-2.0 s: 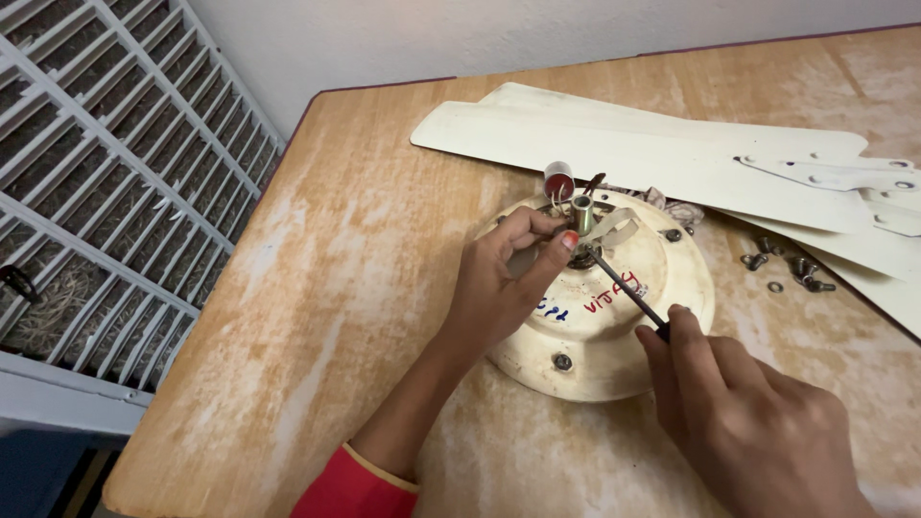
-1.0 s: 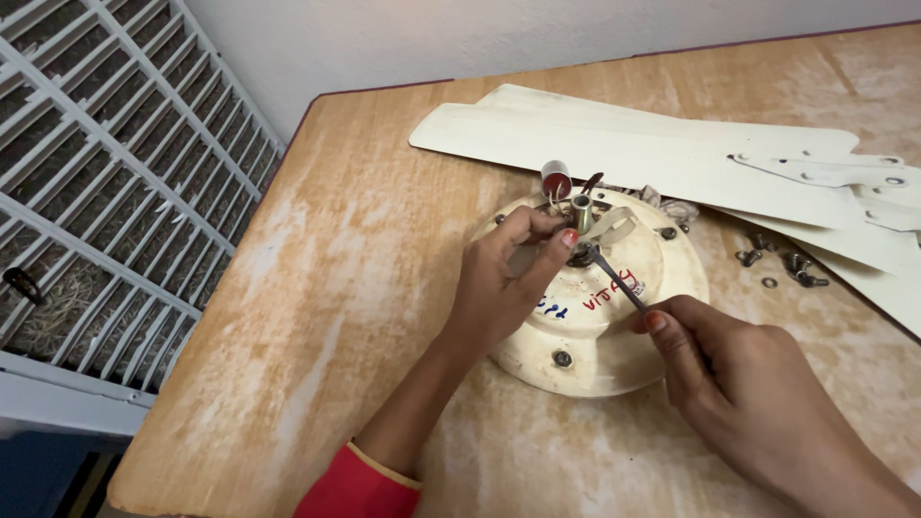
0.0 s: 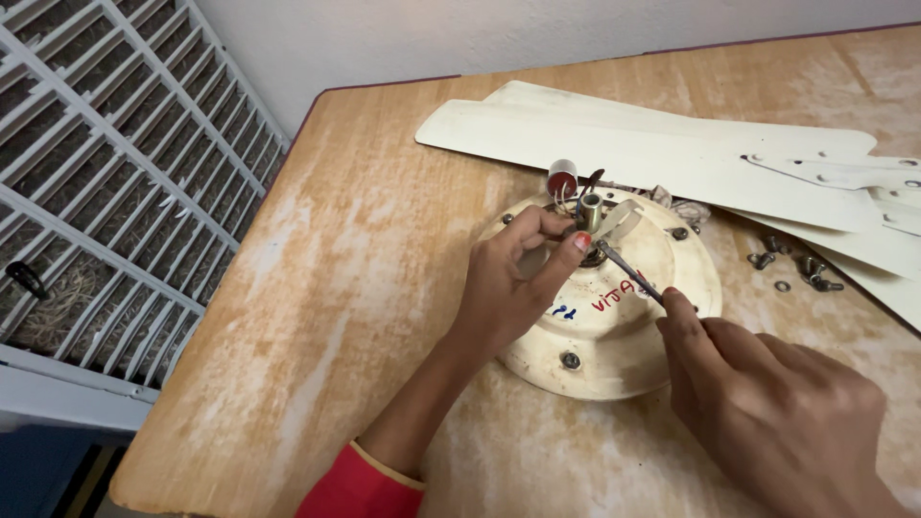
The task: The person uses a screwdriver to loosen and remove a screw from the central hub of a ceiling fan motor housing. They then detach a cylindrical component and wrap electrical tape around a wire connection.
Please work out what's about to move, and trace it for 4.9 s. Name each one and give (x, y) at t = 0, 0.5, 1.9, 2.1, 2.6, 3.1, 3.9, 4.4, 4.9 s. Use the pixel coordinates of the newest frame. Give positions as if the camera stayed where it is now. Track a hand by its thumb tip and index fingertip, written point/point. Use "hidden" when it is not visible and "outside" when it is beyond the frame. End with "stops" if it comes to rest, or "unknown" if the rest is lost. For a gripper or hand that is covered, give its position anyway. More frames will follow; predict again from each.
right hand: (684, 347)/(670, 305) (709, 326)/(675, 282) (670, 333)/(709, 301) (669, 328)/(711, 296) (681, 334)/(690, 297) (700, 355)/(674, 297) (699, 339)/(687, 301) (706, 348)/(682, 300) (677, 347)/(684, 308)

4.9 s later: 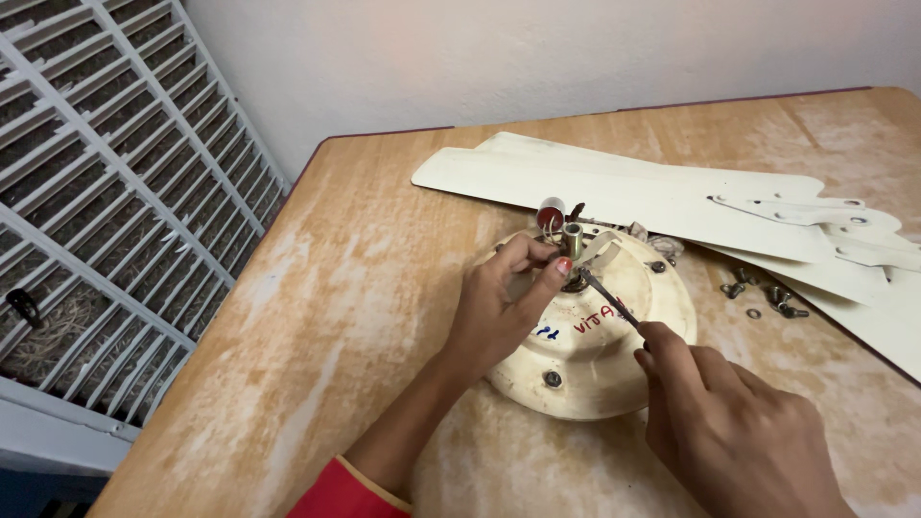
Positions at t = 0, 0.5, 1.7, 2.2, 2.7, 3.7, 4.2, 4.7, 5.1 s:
right hand: (654, 372)/(658, 334) (642, 364)/(656, 339) (661, 356)/(676, 337) (650, 358)/(675, 333) (658, 352)/(681, 330) (653, 349)/(682, 335) (646, 361)/(685, 341) (658, 349)/(685, 330) (649, 356)/(679, 337)

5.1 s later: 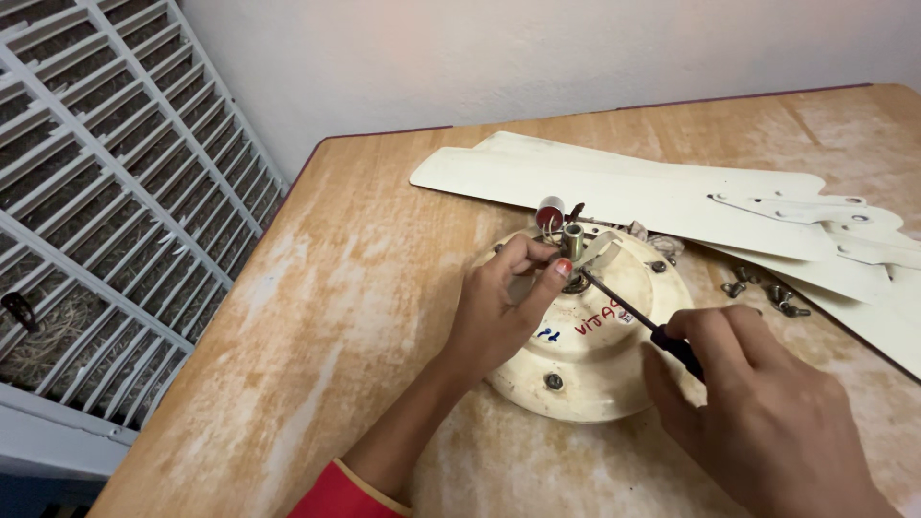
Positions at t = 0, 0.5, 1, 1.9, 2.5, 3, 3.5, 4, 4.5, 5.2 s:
right hand: (653, 357)/(683, 338) (654, 350)/(686, 338) (666, 353)/(684, 337) (661, 354)/(686, 335) (664, 348)/(687, 330) (661, 349)/(688, 331) (659, 354)/(684, 335) (655, 357)/(680, 336) (649, 361)/(656, 316) (652, 368)/(666, 327)

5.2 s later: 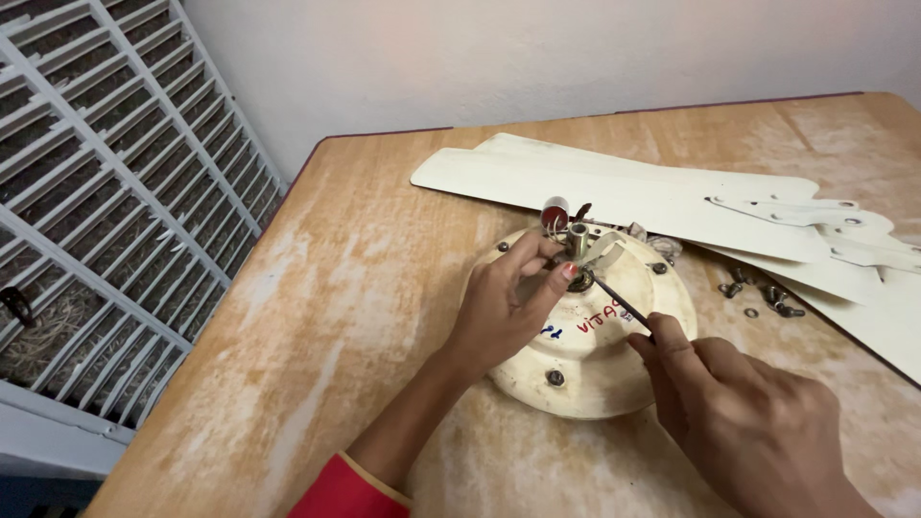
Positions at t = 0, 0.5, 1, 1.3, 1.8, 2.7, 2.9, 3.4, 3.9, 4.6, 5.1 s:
black-handled screwdriver: (643, 321) (636, 313) (630, 316) (631, 315) (634, 321) (621, 319) (624, 319) (636, 320) stops
right hand: (649, 366)/(662, 325) (680, 355)/(657, 313) (680, 380)/(646, 321) (683, 369)/(652, 320) (672, 363)/(648, 314) (662, 369)/(636, 317) (659, 367)/(642, 320) (675, 376)/(659, 332) (676, 371)/(652, 328) (679, 374)/(651, 324) (662, 373)/(651, 323)

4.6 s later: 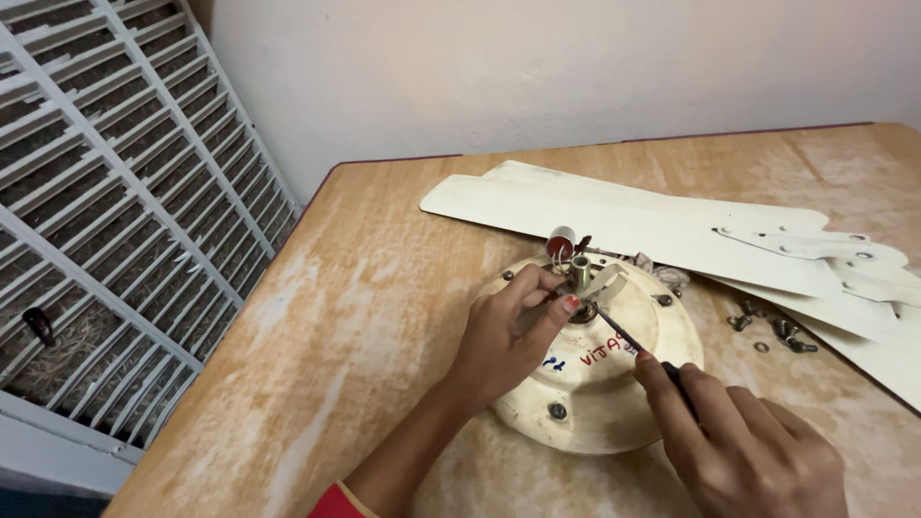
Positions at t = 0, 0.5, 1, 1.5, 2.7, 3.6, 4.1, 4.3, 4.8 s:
black-handled screwdriver: (639, 348) (641, 346) (636, 342) (632, 350) (674, 330) (689, 319) (690, 293) (666, 349) (656, 344)
grey cylindrical capacitor: (560, 243) (560, 243) (560, 243) (560, 243) (674, 311) (686, 297) (633, 254) stops
left hand: (571, 302)/(562, 298) (572, 300)/(563, 297) (570, 300)/(559, 297) (574, 299)/(569, 289) (569, 301)/(562, 269) (579, 303)/(569, 275) (577, 310)/(566, 286) (575, 321)/(566, 282) (577, 319)/(566, 281)
right hand: (687, 402)/(658, 351) (670, 401)/(657, 350) (688, 396)/(654, 340) (664, 404)/(642, 348) (662, 342)/(677, 284) (668, 327)/(698, 289) (707, 364)/(716, 315) (689, 393)/(670, 336) (704, 413)/(674, 344)

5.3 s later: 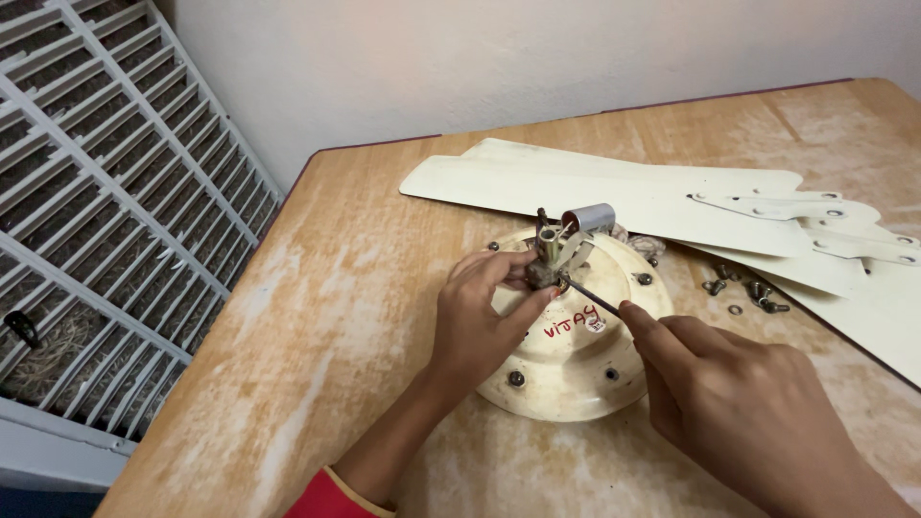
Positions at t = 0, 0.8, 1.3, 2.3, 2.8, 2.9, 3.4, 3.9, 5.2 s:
right hand: (660, 375)/(630, 304) (659, 348)/(671, 336) (669, 349)/(642, 311) (662, 353)/(633, 316) (644, 352)/(632, 316) (645, 352)/(632, 316) (644, 356)/(622, 321) (659, 348)/(619, 316) (648, 338)/(640, 309)

